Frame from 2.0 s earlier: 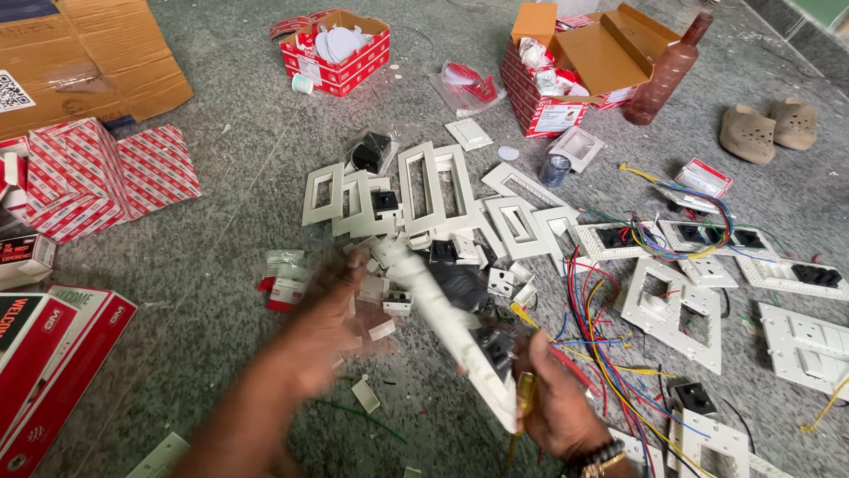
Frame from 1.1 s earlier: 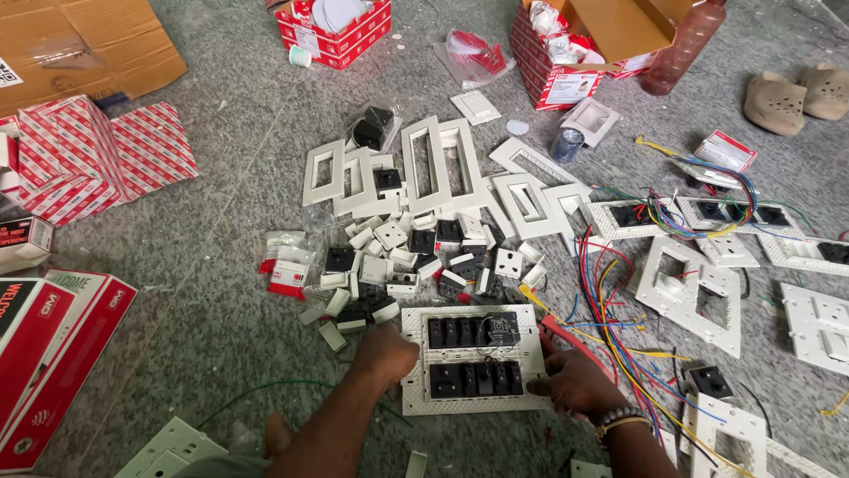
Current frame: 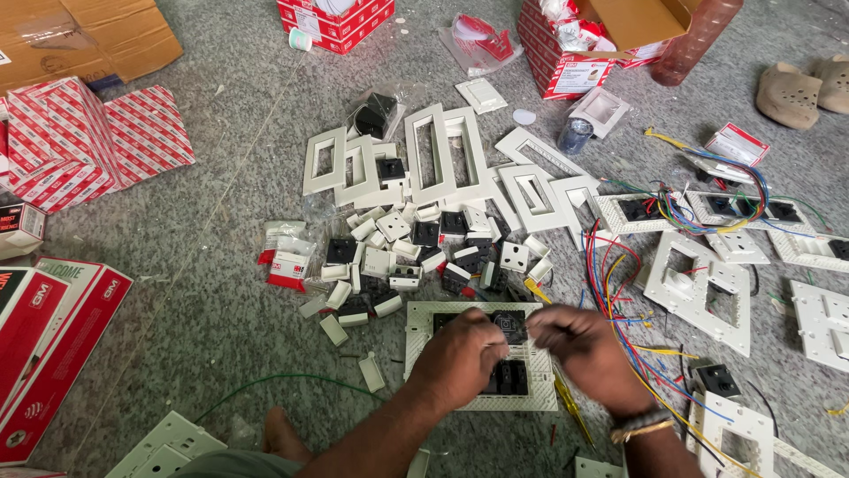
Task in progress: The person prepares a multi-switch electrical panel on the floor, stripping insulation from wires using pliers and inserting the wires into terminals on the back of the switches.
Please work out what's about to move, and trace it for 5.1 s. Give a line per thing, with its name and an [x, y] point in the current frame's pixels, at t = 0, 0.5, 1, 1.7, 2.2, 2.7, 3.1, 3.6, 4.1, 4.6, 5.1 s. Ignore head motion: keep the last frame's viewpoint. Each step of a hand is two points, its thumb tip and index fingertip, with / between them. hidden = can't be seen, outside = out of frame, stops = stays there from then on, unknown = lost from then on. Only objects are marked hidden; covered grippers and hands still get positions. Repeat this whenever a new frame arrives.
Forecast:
white switch panel with black modules: [480, 356] [466, 378] [465, 377] [467, 378] [453, 382] [450, 384] [442, 379] stops
red-handled pliers: [561, 340] [546, 333] [560, 342] [519, 354] [518, 352] [514, 364] [564, 318] [573, 308] stops
thin black wire: [517, 335] [460, 312] [455, 312] [464, 316] [468, 318] [465, 318] [462, 319] [500, 325] [498, 330] [490, 332] [489, 325]
left hand: [503, 355]/[499, 345] [477, 310]/[485, 320] [475, 310]/[478, 317] [479, 322]/[477, 332] [495, 331]/[481, 327] [493, 325]/[468, 327] [478, 325]/[473, 328] [491, 331]/[491, 328] [495, 334]/[493, 337] [484, 331]/[472, 332] [490, 333]/[484, 327]
right hand: [535, 336]/[529, 332] [549, 352]/[574, 359] [578, 390]/[547, 354] [527, 412]/[522, 394] [532, 408]/[517, 390] [515, 408]/[494, 379] [564, 348]/[566, 339] [513, 332]/[511, 323] [510, 338]/[507, 332] [506, 339]/[504, 353] [508, 335]/[505, 325]

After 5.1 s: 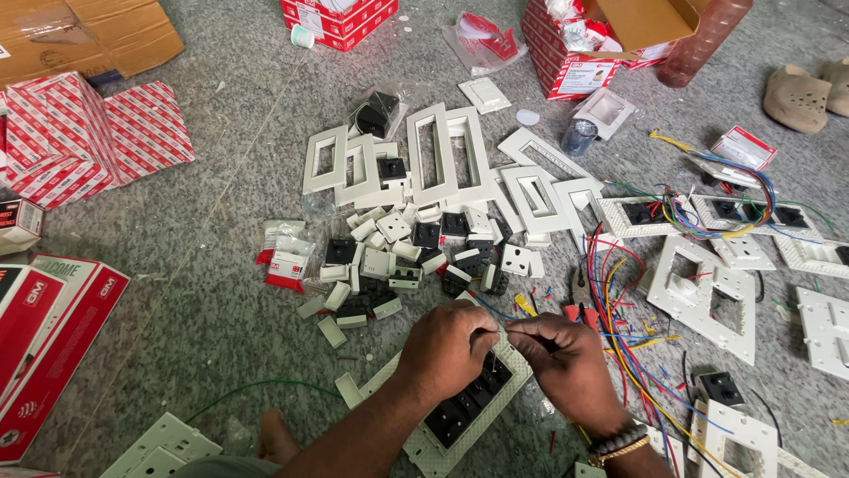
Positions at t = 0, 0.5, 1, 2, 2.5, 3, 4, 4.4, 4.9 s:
thin black wire: [494, 331] [491, 332] [487, 340] [488, 332] [478, 328] [485, 333] [472, 330] [468, 334] hidden
left hand: [494, 339]/[488, 333] [485, 335]/[477, 337] [492, 340]/[485, 343] [489, 341]/[488, 337] [487, 331]/[484, 326] [492, 338]/[485, 335] [476, 342]/[478, 328] [473, 337]/[473, 332] [412, 355]/[418, 356]
right hand: [513, 342]/[510, 331] [510, 340]/[504, 337] [509, 333]/[510, 328] [516, 326]/[508, 332] [509, 328]/[505, 322] [501, 331]/[495, 326] [496, 324]/[508, 340] [500, 329]/[493, 339] [546, 381]/[546, 370]

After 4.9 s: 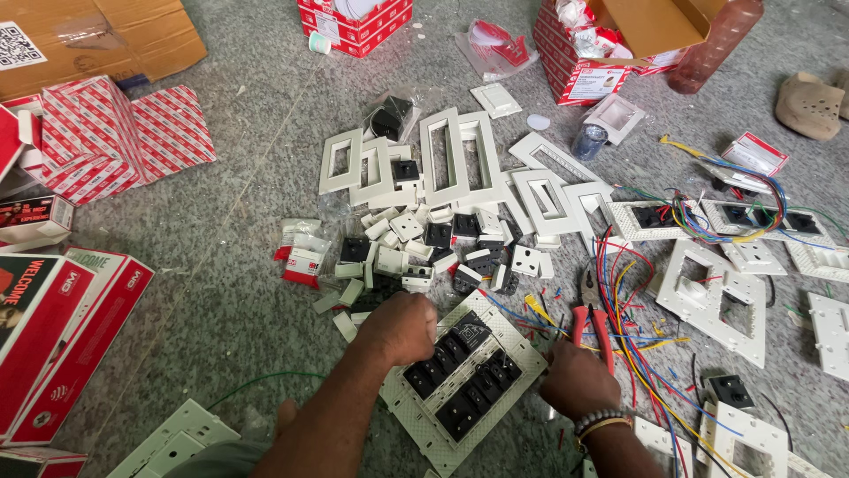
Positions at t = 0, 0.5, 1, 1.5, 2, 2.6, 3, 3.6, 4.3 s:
yellow screwdriver: hidden hidden hidden hidden hidden [538, 306] [472, 332] [470, 328] [457, 335]
left hand: [425, 344]/[430, 345] [423, 347]/[428, 346] [429, 343]/[430, 339] [436, 337]/[430, 330] [437, 340]/[430, 327] [430, 348]/[431, 347] stops
right hand: [554, 375]/[554, 365] [565, 371]/[572, 359] [555, 364]/[568, 368] [558, 361]/[568, 369] [555, 359]/[565, 368] [545, 323]/[539, 299] [474, 340]/[473, 319] [462, 337]/[468, 311] [462, 342]/[447, 314]

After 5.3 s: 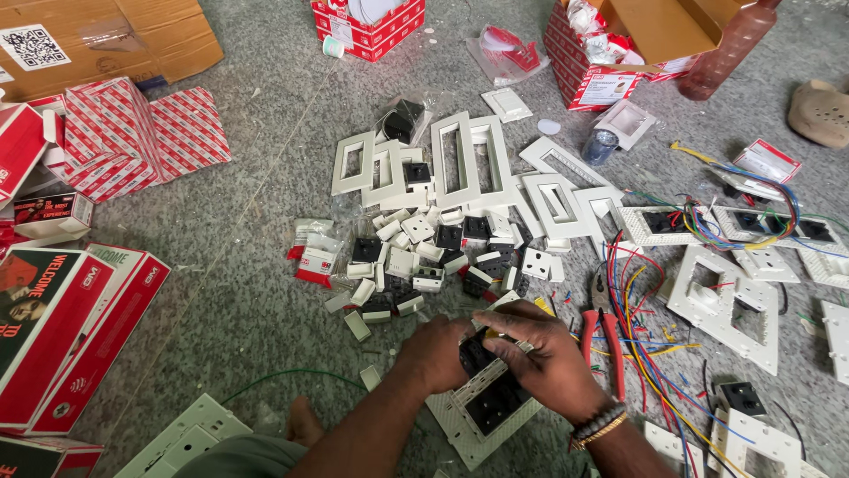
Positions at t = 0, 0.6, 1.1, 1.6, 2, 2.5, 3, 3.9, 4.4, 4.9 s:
yellow screwdriver: [492, 335] [502, 323] [495, 330] [497, 330] [501, 321] [491, 320] [502, 315] [505, 316] [505, 317] [502, 325]
left hand: [471, 377]/[465, 338] [462, 367]/[471, 320] [463, 333]/[466, 315] [475, 352]/[476, 331] [474, 354]/[470, 326] [479, 334]/[482, 326] [482, 337]/[470, 335] [480, 338]/[476, 339] [476, 334]/[472, 333] [472, 335]/[471, 333]
right hand: [486, 346]/[476, 317] [515, 337]/[490, 299] [491, 340]/[487, 312] [496, 339]/[487, 321] [478, 333]/[497, 338] [475, 334]/[480, 296] [496, 326]/[492, 301] [501, 323]/[497, 297] [503, 325]/[494, 293] [498, 338]/[484, 303]

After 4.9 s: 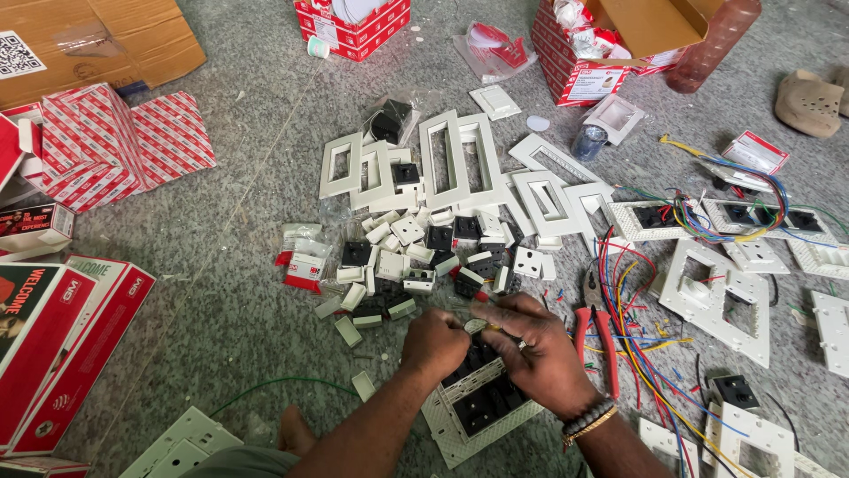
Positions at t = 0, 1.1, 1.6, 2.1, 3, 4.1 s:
yellow screwdriver: [491, 327] [494, 327] [495, 326] [492, 325] [491, 329] [508, 374]
right hand: [487, 340]/[472, 306] [502, 340]/[484, 299] [506, 336]/[487, 296] [503, 338]/[484, 295] [488, 343]/[479, 307] [509, 378]/[515, 357]

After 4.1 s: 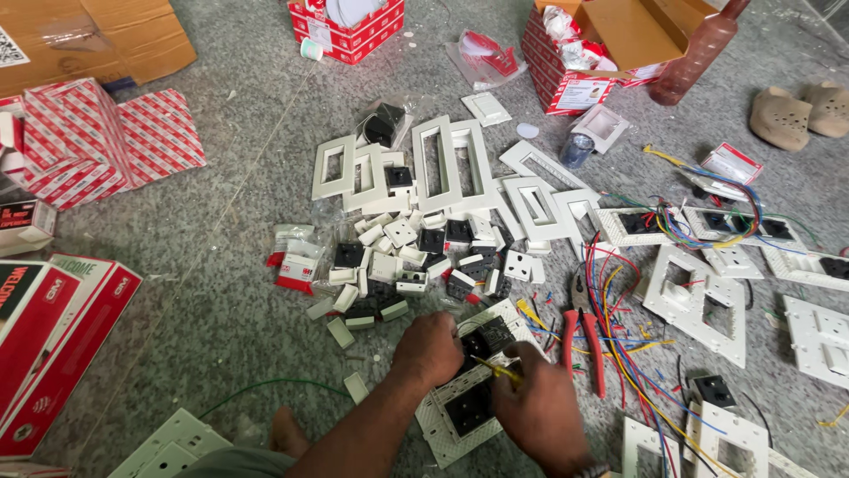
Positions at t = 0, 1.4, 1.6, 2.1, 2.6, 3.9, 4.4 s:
yellow screwdriver: [501, 372] [482, 370] [482, 372] [484, 376] [502, 321] [484, 324] hidden
right hand: [503, 376]/[508, 355] [488, 384]/[487, 374] [487, 384]/[488, 371] [482, 386]/[491, 373] [508, 329]/[508, 294] [491, 334]/[481, 304] [480, 333]/[478, 303]

